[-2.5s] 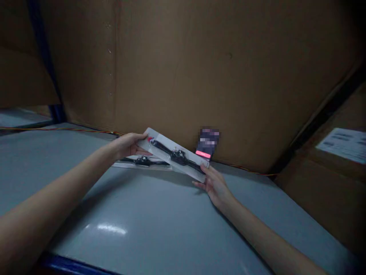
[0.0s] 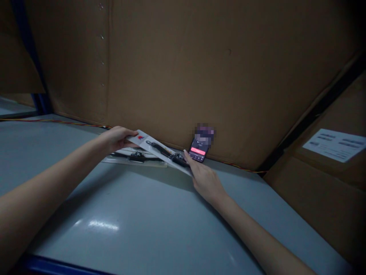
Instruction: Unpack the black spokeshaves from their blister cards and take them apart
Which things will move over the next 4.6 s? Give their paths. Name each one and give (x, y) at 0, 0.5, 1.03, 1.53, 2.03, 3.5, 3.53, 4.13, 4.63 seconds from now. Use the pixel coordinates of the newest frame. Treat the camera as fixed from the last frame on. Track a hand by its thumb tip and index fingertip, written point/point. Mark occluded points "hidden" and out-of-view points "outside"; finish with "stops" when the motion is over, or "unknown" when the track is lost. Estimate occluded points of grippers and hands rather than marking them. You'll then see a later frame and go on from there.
black spokeshave: (177, 159) (174, 161) (183, 158) (197, 149) (192, 154) (156, 186) (156, 187) (161, 154) (170, 169)
white printed backing card: (166, 154) (151, 149) (133, 138) (127, 127) (131, 148) stops
clear plastic blister: (174, 158) (173, 160) (181, 159) (192, 146) (185, 149) (149, 137) (148, 137) (130, 136) (130, 136)
small silver screw: hidden hidden hidden hidden hidden (161, 183) (161, 184) (169, 173) (173, 166)
small black cap plate and blade: hidden hidden hidden hidden hidden (163, 186) (163, 186) (168, 174) (171, 167)
left hand: (139, 136)/(142, 133) (126, 133)/(128, 131) (106, 126)/(111, 125) (95, 121)/(99, 122) (109, 133)/(102, 133) (163, 178)/(172, 179) (163, 180)/(173, 179) (157, 152)/(162, 146) (170, 160)/(172, 158)
right hand: (197, 174)/(185, 152) (196, 174)/(186, 166) (199, 168)/(195, 164) (222, 163)/(215, 155) (206, 164)/(202, 159) (166, 150)/(167, 144) (164, 148)/(164, 142) (172, 148)/(166, 148) (174, 176)/(176, 163)

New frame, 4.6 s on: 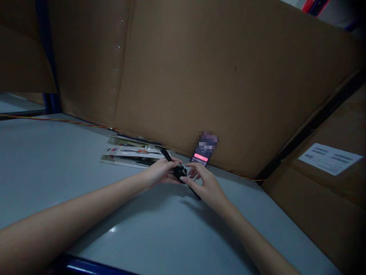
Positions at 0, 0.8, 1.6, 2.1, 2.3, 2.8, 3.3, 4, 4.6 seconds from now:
black spokeshave: (180, 173) (179, 189) (181, 179) (181, 178) (182, 177) (182, 177) (184, 177) stops
small silver screw: (184, 170) (182, 184) (185, 175) (185, 174) (185, 174) (185, 173) (189, 172) stops
left hand: (181, 165)/(182, 163) (182, 177)/(184, 187) (184, 169)/(183, 169) (183, 167)/(183, 168) stops
right hand: (184, 179)/(185, 168) (184, 187)/(183, 188) (186, 178)/(187, 178) (186, 176)/(190, 181) (186, 176)/(188, 176) (196, 176)/(187, 168) (189, 174)/(190, 176) (193, 175)/(189, 171) (193, 176)/(191, 177)

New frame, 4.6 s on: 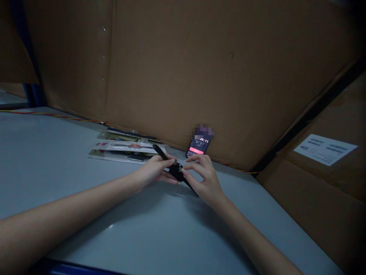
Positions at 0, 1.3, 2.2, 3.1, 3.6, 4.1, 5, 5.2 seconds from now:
right hand: (186, 171)/(183, 172) (181, 171)/(182, 167) (183, 171)/(181, 171) (186, 173)/(179, 169) (181, 170)/(182, 169) (185, 174)/(175, 168) (183, 173)/(175, 169) (184, 174)/(173, 171)

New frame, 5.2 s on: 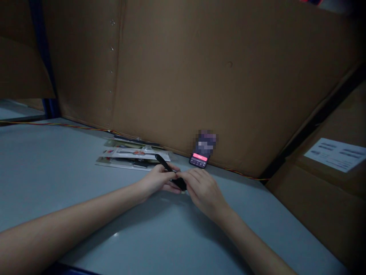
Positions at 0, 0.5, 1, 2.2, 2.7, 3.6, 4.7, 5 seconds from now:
small silver screw: hidden (185, 176) hidden (193, 176) stops
small black cap plate and blade: hidden (180, 174) (179, 172) (180, 175) (185, 172) (204, 174) stops
left hand: (180, 177)/(179, 170) (180, 179)/(178, 169) (179, 177)/(178, 168) (179, 176)/(177, 168) (180, 173)/(181, 169) (173, 173)/(168, 167) (165, 176)/(153, 174) (134, 140)/(138, 134)
right hand: (188, 182)/(177, 179) (184, 179)/(186, 175) (187, 180)/(179, 179) (193, 173)/(191, 171) (188, 172)/(189, 174) (205, 171)/(206, 170) (203, 175)/(203, 174) (206, 172)/(205, 171)

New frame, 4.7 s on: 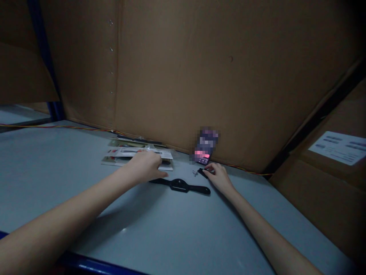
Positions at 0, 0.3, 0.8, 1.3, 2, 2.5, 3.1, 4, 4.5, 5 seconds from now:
black spokeshave: hidden hidden (146, 139) (169, 138) (183, 161) (193, 173) (195, 169) (206, 168) (212, 162) (198, 170)
white printed backing card: hidden hidden (146, 139) (170, 140) (180, 155) (180, 161) (179, 154) (143, 135) (140, 141) (123, 147)
clear plastic blister: hidden hidden (146, 139) (169, 140) (182, 156) (189, 167) (193, 166) (204, 164) (203, 152) (195, 162)
left hand: (167, 173)/(156, 172) (136, 140)/(140, 133) (139, 138)/(147, 133) (162, 141)/(177, 133) (152, 140)/(156, 144) (170, 153)/(165, 153) (162, 140)/(160, 143) (117, 116)/(117, 116) (121, 132)/(116, 132) unknown
right hand: (204, 171)/(205, 170) (207, 168)/(207, 167) (209, 165)/(207, 165) (214, 154)/(196, 161) (208, 163)/(204, 155) (186, 185)/(190, 153) (191, 181)/(195, 160) (208, 181)/(212, 163) (211, 174)/(220, 157) (197, 186)/(204, 166)

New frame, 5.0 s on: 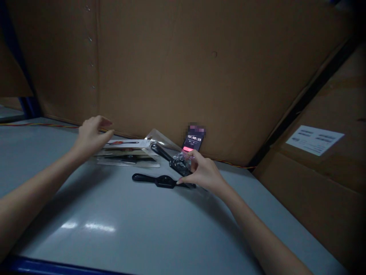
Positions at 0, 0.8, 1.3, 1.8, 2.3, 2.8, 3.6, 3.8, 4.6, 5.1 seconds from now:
black spokeshave: (180, 166) (174, 168) (158, 167) (159, 170) (157, 168) (161, 175) (152, 184) (157, 184) (158, 183) (159, 178)
clear plastic blister: (176, 158) (176, 162) (179, 144) (170, 155) (160, 149) (152, 149) stops
right hand: (179, 182)/(187, 162) (176, 173)/(180, 162) (190, 164)/(198, 145) (180, 167)/(183, 147) (163, 144)/(165, 135) (164, 174)/(167, 174) (163, 185)/(158, 180) (162, 187)/(160, 182) (174, 170)/(169, 169) (172, 175)/(165, 171)

